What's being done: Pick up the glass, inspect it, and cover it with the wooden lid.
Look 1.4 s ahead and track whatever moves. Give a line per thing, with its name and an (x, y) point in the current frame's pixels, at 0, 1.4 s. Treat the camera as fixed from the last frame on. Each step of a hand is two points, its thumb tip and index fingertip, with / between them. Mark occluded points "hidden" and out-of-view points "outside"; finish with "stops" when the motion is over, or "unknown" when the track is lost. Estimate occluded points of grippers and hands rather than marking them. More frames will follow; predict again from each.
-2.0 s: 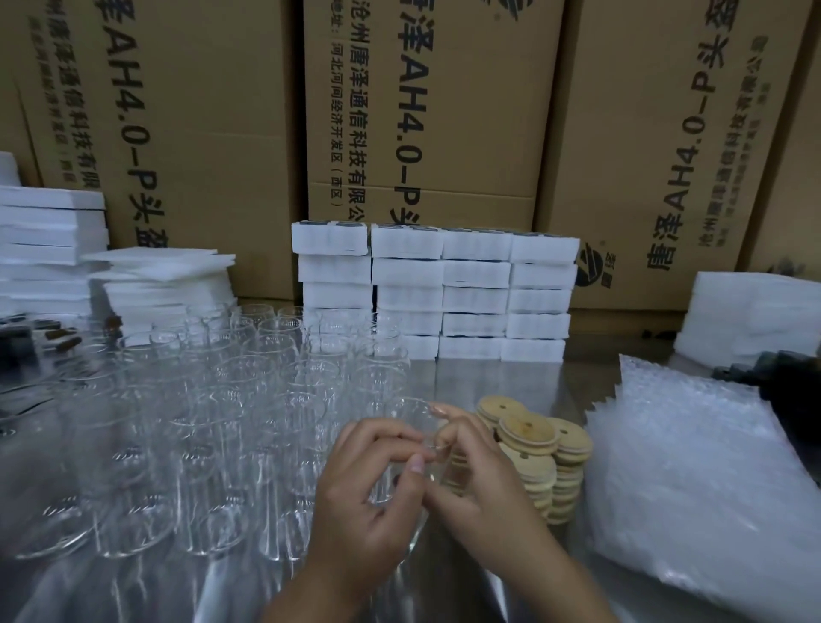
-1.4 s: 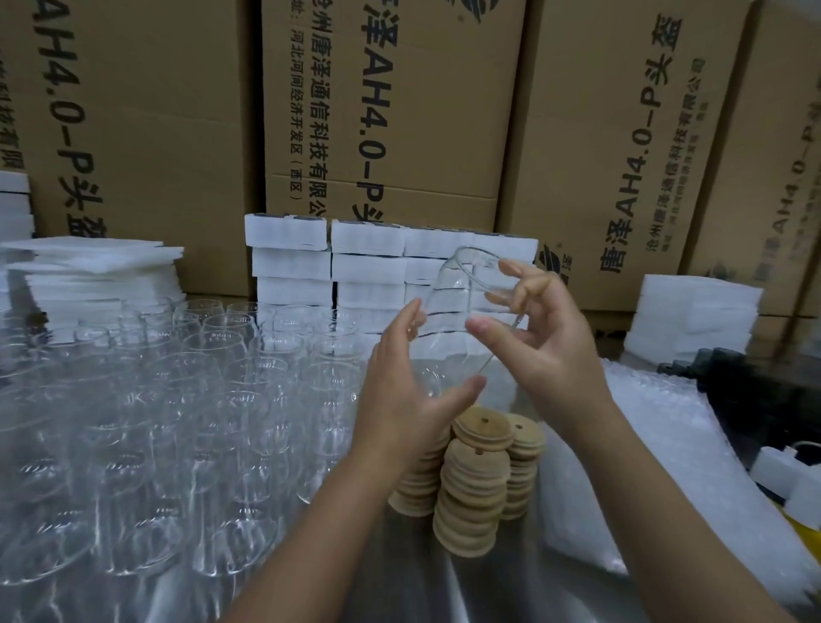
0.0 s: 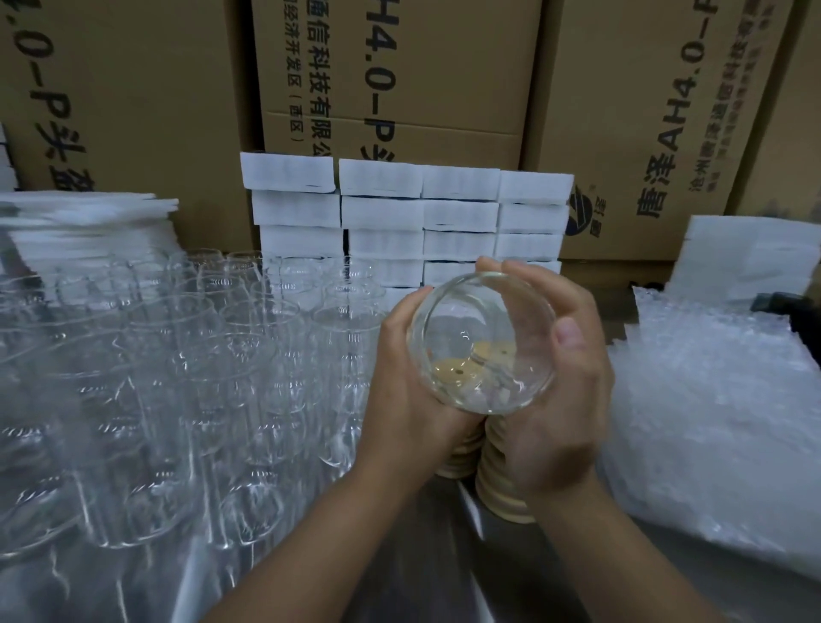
left hand: (506, 385)/(439, 292) (492, 376)/(444, 292)
right hand: (554, 316)/(504, 263) (462, 340)/(495, 292)

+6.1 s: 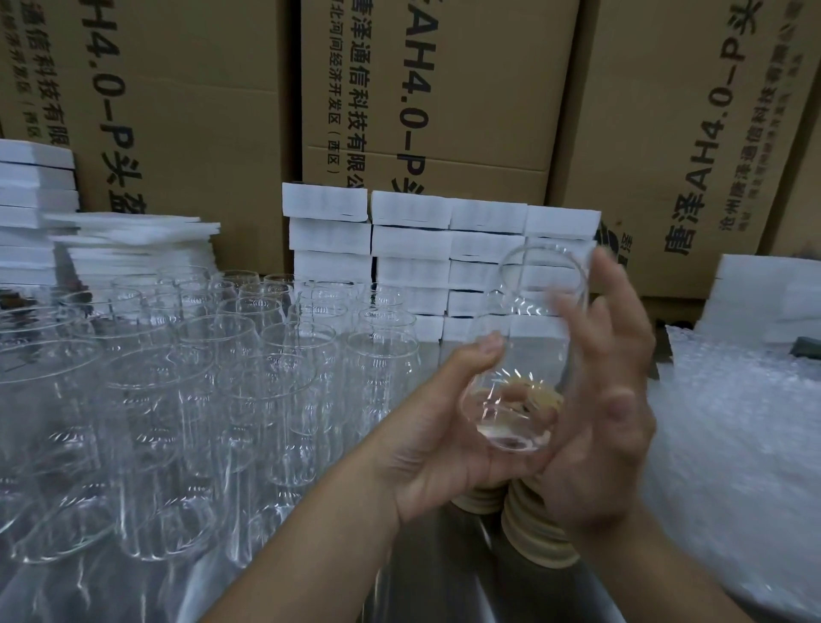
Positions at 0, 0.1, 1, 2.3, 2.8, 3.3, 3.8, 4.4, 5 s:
clear glass tumbler: (526, 344) (534, 329) (562, 312) (567, 319) (567, 326) (555, 340) (548, 343) (484, 355) (499, 365)
round wooden lid: hidden hidden hidden hidden hidden hidden hidden (566, 408) (585, 315)
left hand: (531, 354)/(539, 337) (551, 396)/(518, 309) (535, 380)/(537, 360) (490, 345)/(535, 376) (562, 414)/(494, 336) (511, 351)/(536, 405) (531, 371)/(518, 362) (525, 378)/(475, 326) (532, 389)/(495, 344)

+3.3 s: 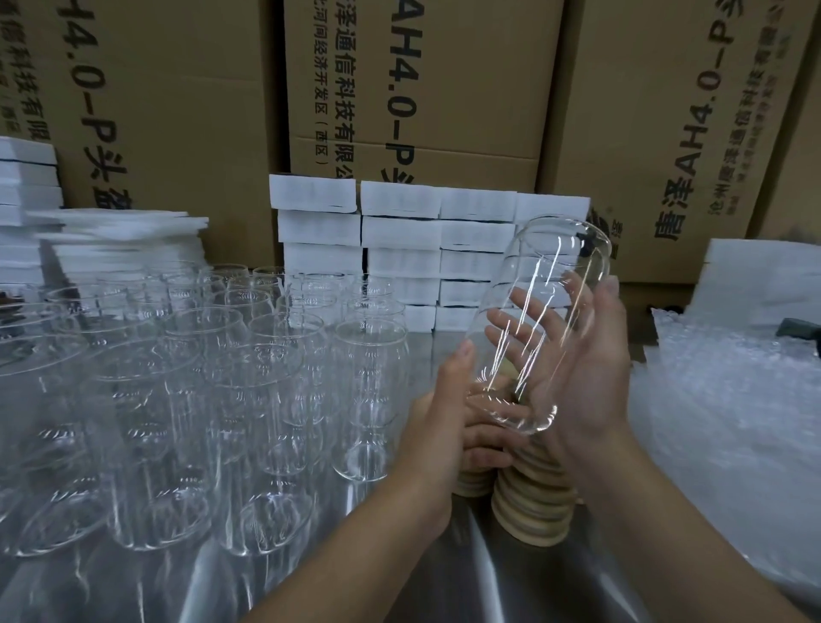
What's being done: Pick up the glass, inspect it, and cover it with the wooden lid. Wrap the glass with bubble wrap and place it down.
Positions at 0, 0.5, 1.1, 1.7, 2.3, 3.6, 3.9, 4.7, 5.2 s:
clear glass tumbler: (539, 324) (532, 326) (469, 339) (483, 349) (474, 403) (453, 411) (453, 415) (434, 402) (421, 393)
round wooden lid: hidden hidden (552, 391) (569, 299) (532, 276) (462, 306) (456, 308) (434, 290) (417, 275)
bubble wrap bag: (738, 424) (738, 424) (738, 424) (738, 424) (738, 424) (738, 424) (738, 424) (759, 449) (541, 381)
left hand: (493, 334)/(522, 388) (513, 353)/(504, 346) (507, 360)/(461, 312) (514, 370)/(481, 329) (513, 467)/(467, 355) (489, 450)/(439, 358) (476, 446)/(430, 361) (465, 432)/(413, 344) (457, 427)/(408, 338)
right hand: (600, 274)/(554, 265) (595, 273)/(550, 266) (530, 334)/(542, 339) (559, 279)/(593, 258) (549, 292)/(528, 260) (465, 292)/(454, 268) (626, 326)/(627, 323) (718, 387)/(746, 387) (471, 319)/(469, 325)

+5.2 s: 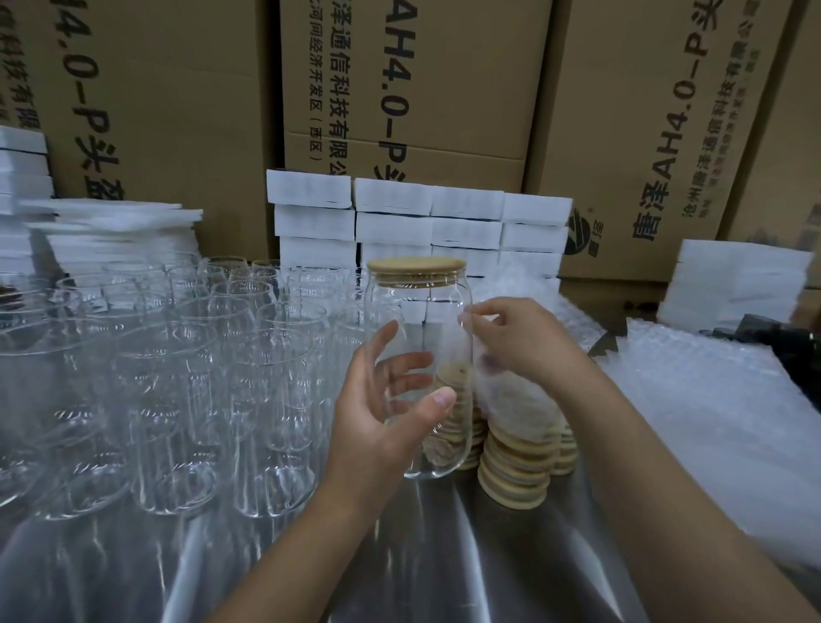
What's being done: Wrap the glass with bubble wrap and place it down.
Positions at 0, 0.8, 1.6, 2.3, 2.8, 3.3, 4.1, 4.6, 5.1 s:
clear glass tumbler: (418, 370) (415, 352) (483, 304) (573, 284) (568, 285) (568, 282) (512, 236) (460, 272) (480, 309)
round wooden lid: (416, 267) (397, 245) (476, 206) (640, 194) (621, 195) (615, 191) (547, 111) (448, 168) (491, 208)
bubble wrap bag: (520, 353) (494, 381) (490, 319) (503, 307) (501, 307) (498, 307) (444, 274) (453, 339) (471, 353)
left hand: (450, 397)/(405, 323) (443, 381)/(401, 307) (512, 320)/(455, 252) (470, 334)/(464, 334) (472, 343)/(472, 325) (473, 342)/(473, 322) (533, 359)/(435, 237) (490, 316)/(415, 243) (523, 389)/(438, 243)
right hand: (461, 309)/(459, 315) (470, 347)/(479, 363) (508, 322)/(485, 296) (545, 308)/(542, 283) (527, 311)/(547, 277) (518, 313)/(554, 268) (491, 271)/(482, 240) (460, 388)/(464, 246) (498, 290)/(461, 265)

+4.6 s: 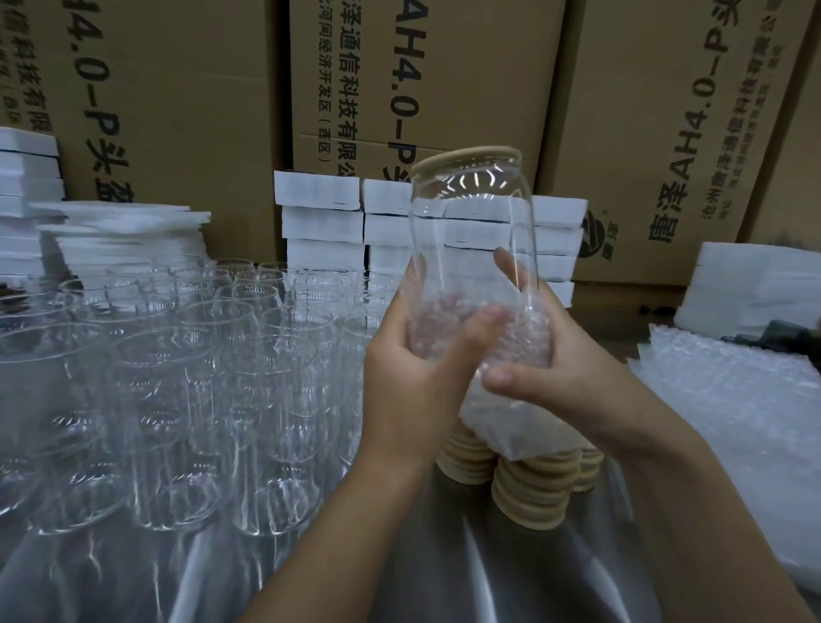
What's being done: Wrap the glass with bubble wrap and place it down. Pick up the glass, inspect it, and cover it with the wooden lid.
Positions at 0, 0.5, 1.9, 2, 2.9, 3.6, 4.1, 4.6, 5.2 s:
clear glass tumbler: (477, 276) (500, 316) (487, 393) (487, 406) (456, 433) hidden hidden hidden (486, 305)
round wooden lid: (466, 163) (513, 206) (491, 282) (488, 300) (471, 325) hidden hidden hidden hidden
bubble wrap bag: (500, 372) (499, 386) (487, 412) (488, 419) (452, 427) hidden hidden hidden (484, 301)
left hand: (512, 325)/(428, 245) (547, 404)/(452, 245) (526, 386)/(489, 307) (529, 388)/(481, 287) (364, 260)/(413, 269) unknown
right hand: (479, 406)/(481, 249) (522, 297)/(478, 268) (561, 286)/(548, 312) (560, 291)/(549, 308) (510, 397)/(566, 259) unknown

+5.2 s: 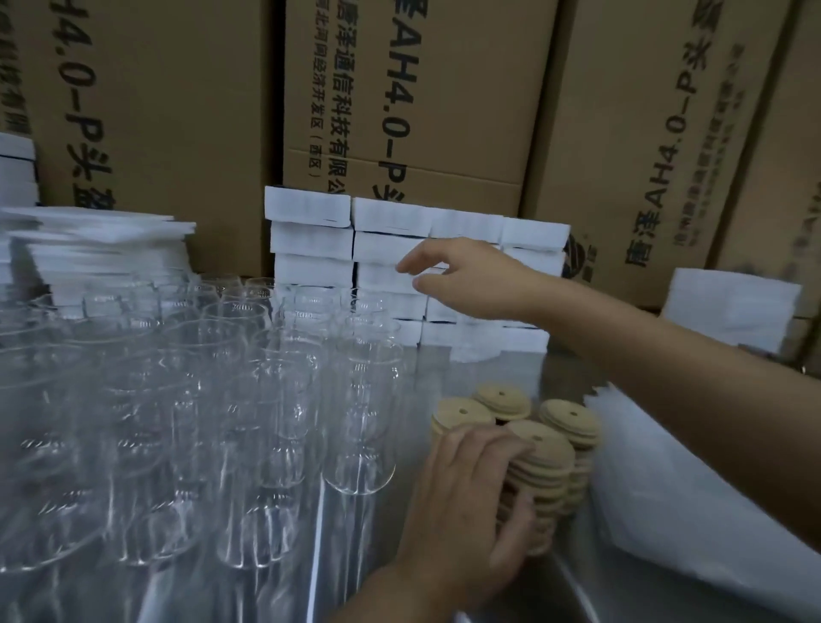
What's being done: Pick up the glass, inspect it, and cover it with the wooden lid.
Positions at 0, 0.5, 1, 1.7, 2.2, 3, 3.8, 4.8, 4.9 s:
clear glass tumbler: (363, 417) hidden hidden (446, 365) (428, 374) (405, 391) (411, 407) (418, 423) (417, 413)

